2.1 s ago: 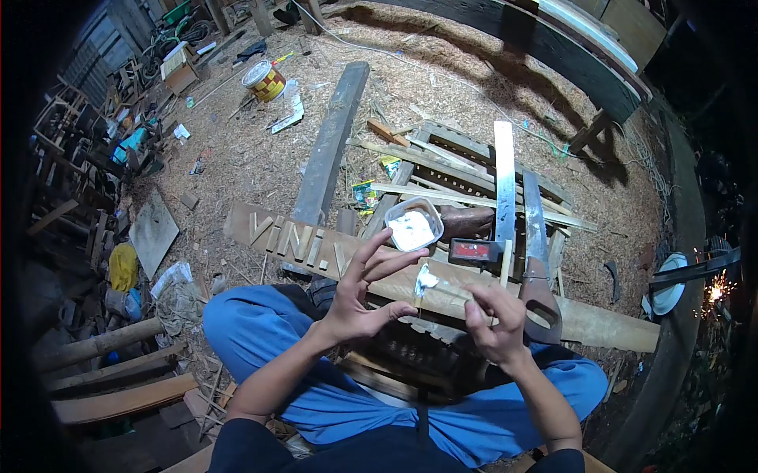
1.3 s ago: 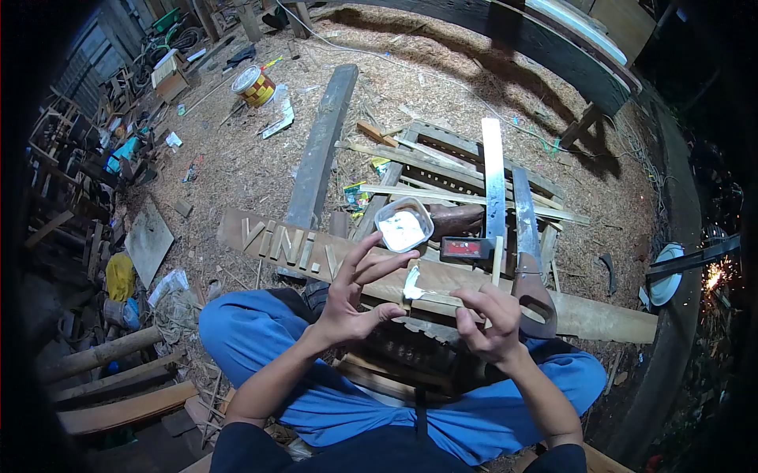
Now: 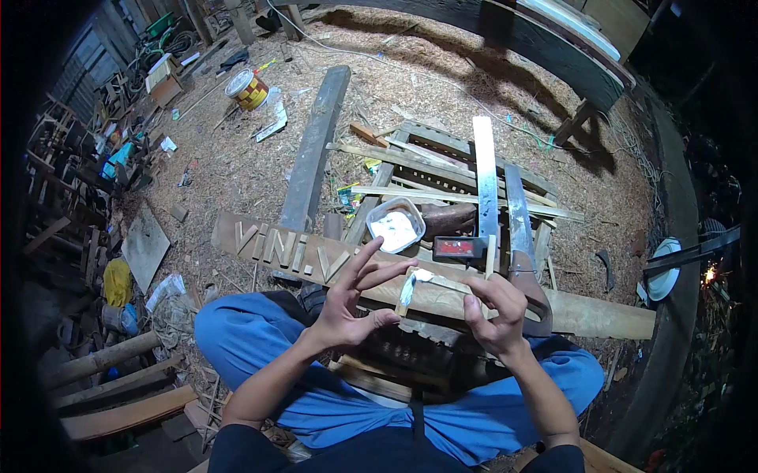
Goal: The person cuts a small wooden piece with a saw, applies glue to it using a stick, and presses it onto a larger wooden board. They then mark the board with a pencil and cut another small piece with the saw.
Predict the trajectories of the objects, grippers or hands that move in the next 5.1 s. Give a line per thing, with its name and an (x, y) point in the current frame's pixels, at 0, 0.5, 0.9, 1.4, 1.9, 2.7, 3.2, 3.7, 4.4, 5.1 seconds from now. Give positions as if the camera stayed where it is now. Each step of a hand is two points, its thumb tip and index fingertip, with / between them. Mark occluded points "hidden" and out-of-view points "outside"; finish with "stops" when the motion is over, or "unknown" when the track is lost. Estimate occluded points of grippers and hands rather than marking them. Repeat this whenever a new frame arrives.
right hand: (466, 296)/(465, 282) (467, 295)/(466, 281) (466, 298)/(465, 282) (471, 294)/(471, 279) (470, 295)/(470, 280) (468, 301)/(470, 285) (469, 297)/(472, 298) stops

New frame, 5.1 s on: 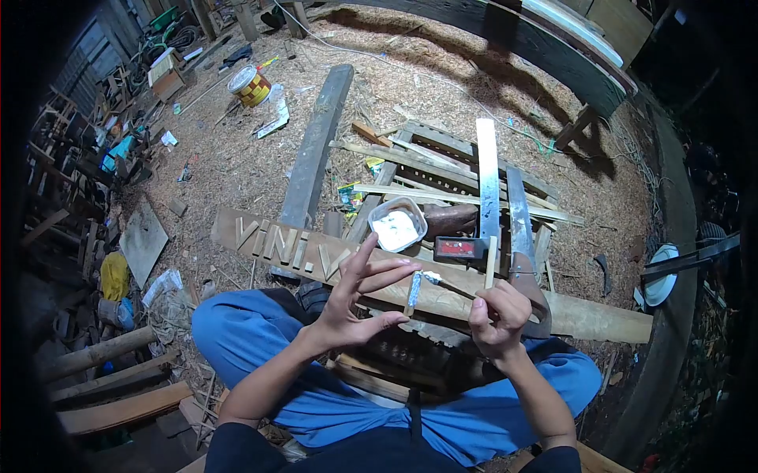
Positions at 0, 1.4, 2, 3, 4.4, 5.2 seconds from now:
small wooden strip piece: (413, 294) (410, 292) (405, 285) stops
thin wooden glue stick: (478, 298) (476, 305) (473, 306) stops
left hand: (403, 321)/(371, 228) (399, 317)/(369, 226) (398, 312)/(370, 230) (398, 314)/(365, 226) (395, 308)/(375, 243) (397, 306)/(378, 245)
right hand: (474, 299)/(478, 301) (466, 306)/(472, 309) stops

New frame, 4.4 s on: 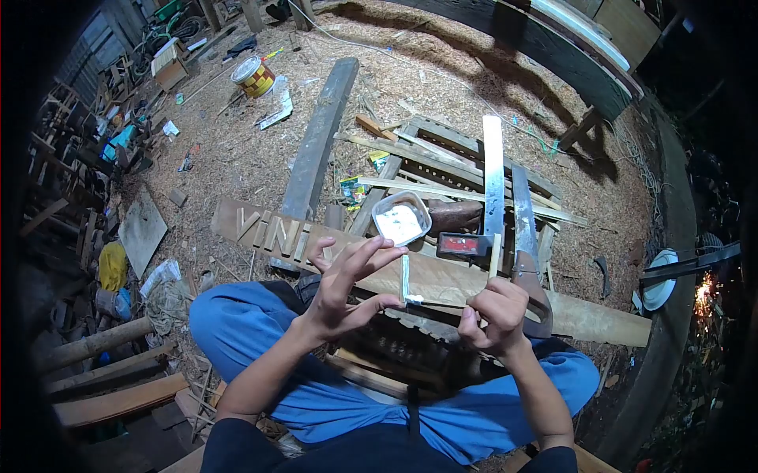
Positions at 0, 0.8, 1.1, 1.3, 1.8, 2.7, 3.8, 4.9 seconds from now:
small wooden strip piece: (405, 279) (406, 281) (405, 281) (405, 281) (405, 280) (409, 286) (400, 295) (363, 246)
thin wooden glue stick: (471, 309) (472, 305) (471, 306) (471, 308) (472, 307) (473, 305) (469, 310) (423, 235)
left hand: (399, 304)/(381, 237) (401, 302)/(384, 238) (399, 302)/(382, 239) (402, 301)/(386, 242) (401, 300)/(382, 240) (402, 309)/(405, 260) (393, 319)/(396, 269) (368, 269)/(340, 206)
right hand: (466, 309)/(473, 309) (468, 306)/(476, 306) (467, 307)/(475, 307) (466, 308)/(474, 309) (465, 308)/(474, 307) (470, 304)/(476, 302) (463, 310)/(470, 309) (424, 242)/(425, 226)

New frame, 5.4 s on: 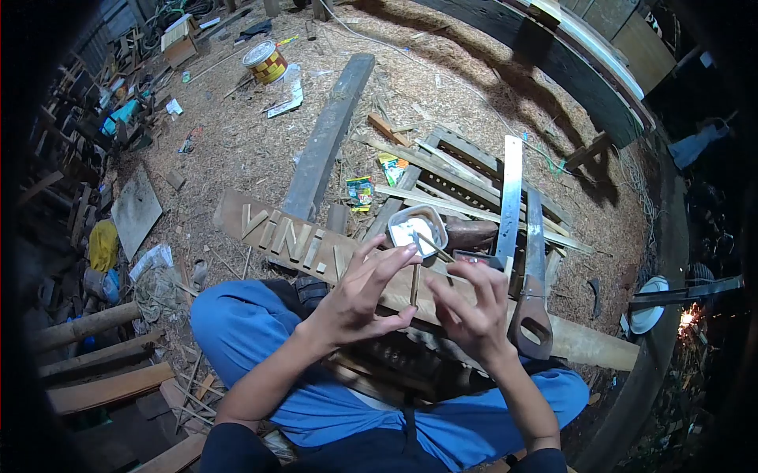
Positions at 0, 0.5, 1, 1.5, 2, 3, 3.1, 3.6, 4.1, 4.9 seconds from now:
small wooden strip piece: (416, 285) (446, 314) (444, 321) (438, 326) (435, 332) (419, 330) (416, 327) (397, 310) (383, 281) (381, 280)
left hand: (410, 306)/(410, 243) (440, 332)/(462, 284) (439, 340)/(460, 282) (435, 344)/(452, 275) (428, 353)/(438, 269) (411, 352)/(412, 262) (406, 347)/(408, 259) (392, 328)/(394, 257) (376, 300)/(378, 232) (376, 294)/(386, 228)
right hand: (440, 300)/(432, 276) (460, 336)/(445, 317) (454, 339)/(445, 322) (442, 341)/(444, 324) (441, 352)/(441, 329) (422, 349)/(432, 320) (420, 347)/(429, 318) (403, 329)/(405, 297) (388, 300)/(398, 265) (388, 298)/(396, 261)

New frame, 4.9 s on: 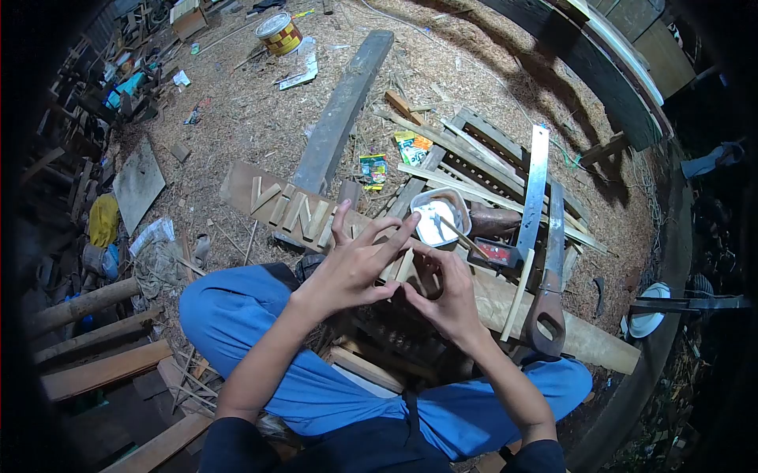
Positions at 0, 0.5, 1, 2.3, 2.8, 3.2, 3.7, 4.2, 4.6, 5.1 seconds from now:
left hand: (396, 280)/(416, 211) (396, 284)/(414, 210) (397, 280)/(415, 207) (399, 276)/(416, 211) (397, 270)/(426, 216) (402, 268)/(432, 227) (401, 274)/(427, 224) stops
right hand: (408, 284)/(420, 246) (408, 284)/(418, 249) (409, 287)/(412, 264) (409, 286)/(406, 268) (407, 285)/(407, 268) (409, 290)/(409, 271) (410, 291)/(409, 269) (418, 295)/(407, 273) (422, 299)/(403, 272) (416, 297)/(404, 273)

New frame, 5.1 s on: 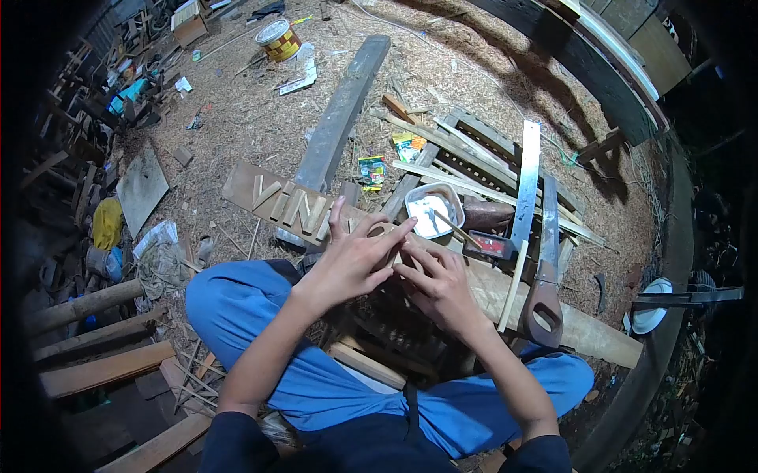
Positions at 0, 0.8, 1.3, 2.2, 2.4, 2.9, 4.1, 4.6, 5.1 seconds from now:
left hand: (394, 269)/(416, 219) (392, 265)/(415, 214) (393, 263)/(414, 215) (391, 262)/(413, 216) (392, 265)/(416, 217) (387, 277)/(406, 240) (375, 275)/(385, 243) (380, 272)/(393, 241) (411, 283)/(424, 258)
right hand: (412, 288)/(399, 263) (411, 288)/(398, 264) (408, 288)/(397, 264) (408, 290)/(397, 265) (408, 290)/(397, 265) (415, 292)/(408, 265) (411, 286)/(396, 258) (406, 285)/(397, 259) (461, 288)/(462, 268)

